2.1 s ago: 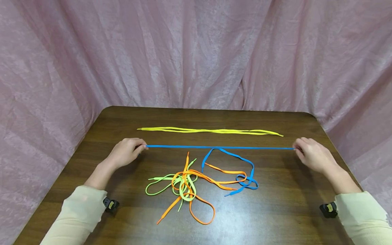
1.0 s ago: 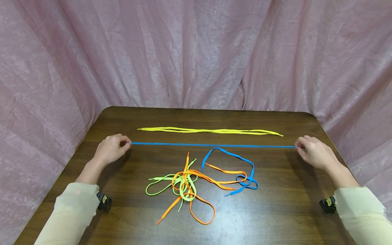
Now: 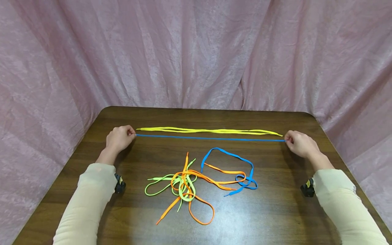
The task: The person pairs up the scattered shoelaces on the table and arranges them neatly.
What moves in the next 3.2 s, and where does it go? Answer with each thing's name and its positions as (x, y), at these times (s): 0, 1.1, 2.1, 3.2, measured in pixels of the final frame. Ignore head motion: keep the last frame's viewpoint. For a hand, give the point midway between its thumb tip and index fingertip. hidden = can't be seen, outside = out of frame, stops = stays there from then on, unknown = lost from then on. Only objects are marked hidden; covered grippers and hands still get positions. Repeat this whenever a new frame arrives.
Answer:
left hand: (133, 134) (136, 135) (139, 135) (151, 133)
right hand: (285, 141) (279, 140) (276, 141) (271, 143)

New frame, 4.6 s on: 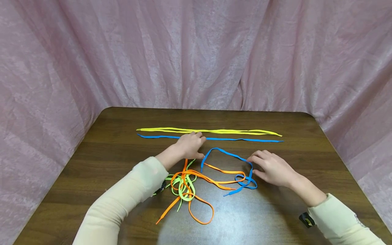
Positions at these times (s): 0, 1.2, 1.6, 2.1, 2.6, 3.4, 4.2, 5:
blue shoelace: (248, 162) (248, 161) (249, 161) (249, 161) (249, 162) (239, 171) (227, 165) (217, 152)
left hand: (203, 149) (201, 157) (204, 154) (208, 149) (204, 150) (187, 144) (160, 145) (140, 145)
right hand: (248, 166) (233, 186) (233, 190) (235, 188) (239, 188) (256, 161) (278, 157) (285, 154)

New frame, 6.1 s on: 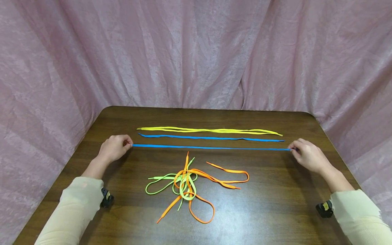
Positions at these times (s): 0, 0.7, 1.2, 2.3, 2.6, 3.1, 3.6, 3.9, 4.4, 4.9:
blue shoelace: (211, 148) (211, 145) (211, 142) stops
left hand: (130, 144) (133, 141) (136, 138) (138, 135) (139, 136) (139, 135) (139, 134) (144, 134) (156, 138) (171, 146)
right hand: (288, 150) (285, 145) (283, 143) (279, 142) (278, 142) (278, 142) (273, 139) (266, 140) (247, 146) (229, 160)

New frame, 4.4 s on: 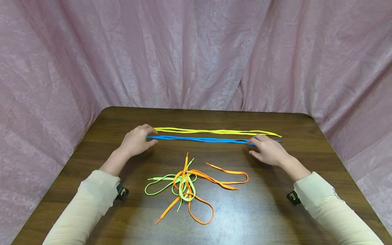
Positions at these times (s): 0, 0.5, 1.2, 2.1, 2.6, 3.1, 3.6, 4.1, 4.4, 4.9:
orange shoelace: (211, 180) (211, 180) (211, 180) (211, 180) (220, 182) (231, 181) (233, 181) (235, 177) (231, 173) (206, 163)
left hand: (156, 138) (170, 146) (182, 156) (202, 170) (217, 175) (227, 177) (227, 178) (228, 172) (223, 164) (199, 162)
right hand: (246, 147) (228, 160) (217, 168) (222, 156) (231, 150) (235, 148) (236, 146) (238, 147) (242, 148) (249, 151)

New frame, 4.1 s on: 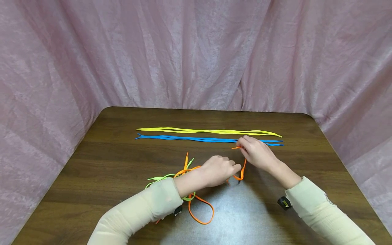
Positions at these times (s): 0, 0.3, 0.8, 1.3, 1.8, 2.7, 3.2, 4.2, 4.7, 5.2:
orange shoelace: (235, 177) (231, 172) (206, 163) (189, 158) (188, 150) (192, 148) (201, 149) (205, 149) stops
left hand: (228, 172) (223, 164) (199, 162) (182, 158) (165, 149) (139, 145) (130, 146) (123, 146) (125, 145) (128, 143)
right hand: (238, 147) (242, 148) (249, 151) (252, 152) (258, 153) (268, 153) (276, 152) (285, 152) stops

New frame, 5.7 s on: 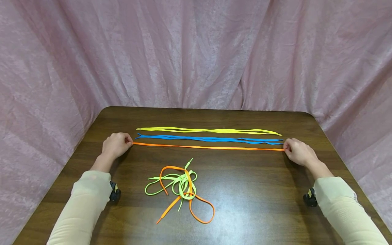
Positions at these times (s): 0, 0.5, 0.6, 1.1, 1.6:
left hand: (131, 143) (132, 145) (132, 145) (132, 144) (141, 142)
right hand: (284, 150) (284, 150) (283, 150) (282, 151) (273, 148)

